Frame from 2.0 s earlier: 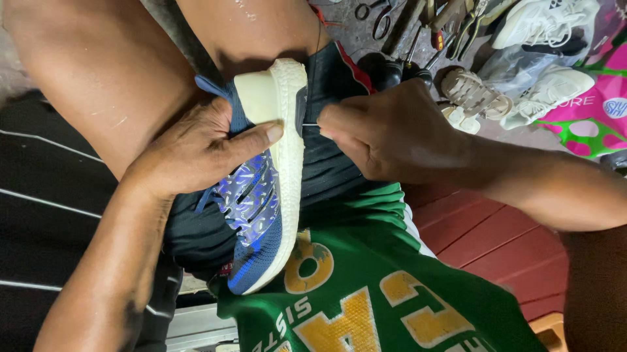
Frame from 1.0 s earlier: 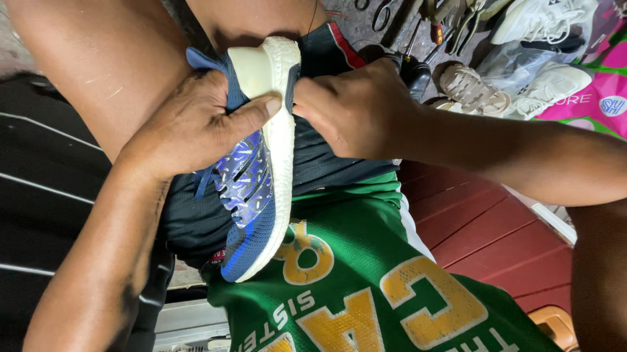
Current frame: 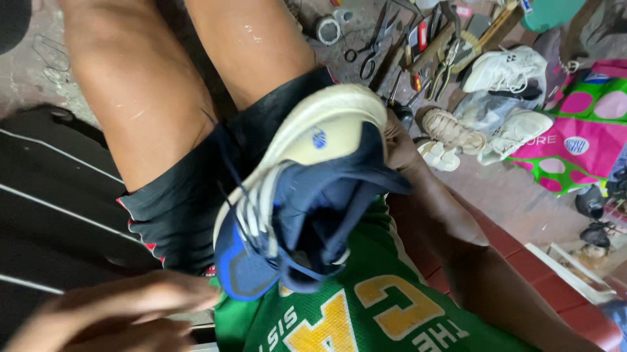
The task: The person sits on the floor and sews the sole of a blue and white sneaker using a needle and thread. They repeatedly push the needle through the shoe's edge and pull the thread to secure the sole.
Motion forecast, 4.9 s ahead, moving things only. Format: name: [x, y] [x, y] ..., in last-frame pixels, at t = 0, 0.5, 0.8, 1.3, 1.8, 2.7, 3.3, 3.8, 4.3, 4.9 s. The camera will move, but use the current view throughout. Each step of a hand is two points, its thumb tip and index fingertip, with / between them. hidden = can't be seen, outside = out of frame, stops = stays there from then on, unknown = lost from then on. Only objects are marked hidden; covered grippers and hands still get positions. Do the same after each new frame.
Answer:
blue and white sneaker: [304, 191] [313, 185] [305, 149] [276, 164] [277, 161] [278, 158] [274, 157] [265, 161] [270, 160] [273, 157]
wooden-handled sewing awl: hidden hidden hidden hidden [333, 133] hidden hidden hidden [328, 116] hidden
thin black thread: hidden hidden hidden [267, 155] [303, 112] [344, 62] [342, 58] [331, 66] hidden hidden
left hand: [177, 287]/[182, 276] [252, 308]/[248, 276] [280, 194]/[268, 181] [237, 165]/[223, 165] [239, 122]/[252, 120] [277, 124]/[289, 118] [264, 121]/[280, 113] [268, 118]/[277, 110] [268, 112]/[281, 105] [254, 104]/[264, 107]
right hand: [365, 151]/[361, 115] [375, 109]/[348, 108] [336, 136]/[329, 135] [333, 131]/[325, 134] [336, 132]/[329, 140] [335, 122]/[333, 120] [319, 128]/[325, 109] [295, 124]/[322, 115] [300, 124]/[342, 121] [339, 103]/[368, 114]

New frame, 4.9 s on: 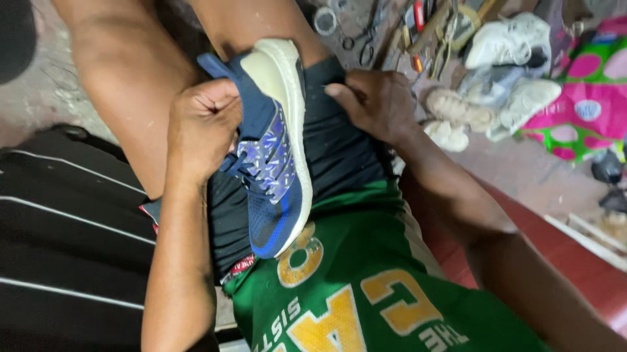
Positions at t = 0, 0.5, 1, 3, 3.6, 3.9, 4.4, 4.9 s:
blue and white sneaker: [272, 149] [279, 147] [263, 115] [286, 158] [263, 153] [274, 153] [263, 157] [254, 155]
wooden-handled sewing awl: hidden hidden [357, 96] hidden [358, 86] [337, 93] [324, 101] [317, 96]
thin black thread: hidden [324, 100] [346, 96] hidden hidden hidden [202, 133] [177, 129]
left hand: [250, 98]/[259, 100] [203, 97]/[202, 92] [341, 103]/[336, 97] [348, 112]/outside [221, 118]/[219, 103] [246, 114]/[243, 125] [173, 147]/[148, 183] [112, 143]/[92, 181]
right hand: [333, 91]/[364, 100] [355, 98]/[392, 109] [356, 96]/[393, 106] [392, 97]/[385, 84] [339, 106]/[336, 51] [300, 128]/[305, 49] [282, 129]/[283, 56] [280, 129]/[285, 57]

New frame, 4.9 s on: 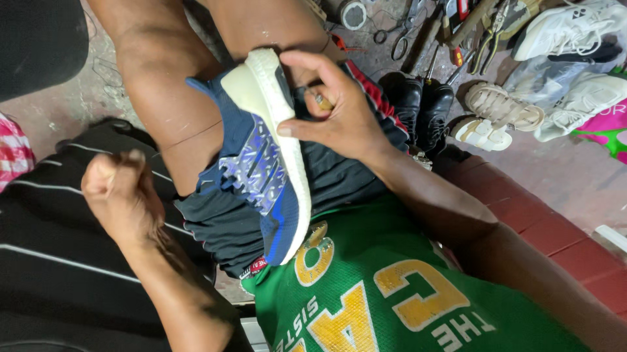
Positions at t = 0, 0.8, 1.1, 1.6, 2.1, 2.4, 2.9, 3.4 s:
blue and white sneaker: [263, 158] [274, 160] [278, 158] [280, 156] [276, 161] [280, 168] [268, 180] [248, 207]
wooden-handled sewing awl: [320, 100] [334, 106] [367, 98] [351, 99] [359, 61] [352, 44] [336, 83] [359, 112]
thin black thread: [191, 136] [153, 128] [158, 124] [166, 92] [149, 104] [154, 97] [233, 90] [322, 82]
left hand: [133, 152]/[117, 186] [248, 121]/[261, 123] [240, 128]/[237, 144] [235, 135]/[237, 126] [236, 137]/[225, 145] [246, 142]/[228, 157] [255, 134]/[262, 109] [181, 193]/[216, 139]
right hand: [284, 134]/[287, 63] [310, 136]/[311, 55] [338, 126]/[340, 58] [332, 111]/[334, 109] [364, 51]/[354, 70] [327, 54]/[342, 72] [324, 85]/[329, 105] [379, 133]/[360, 115]

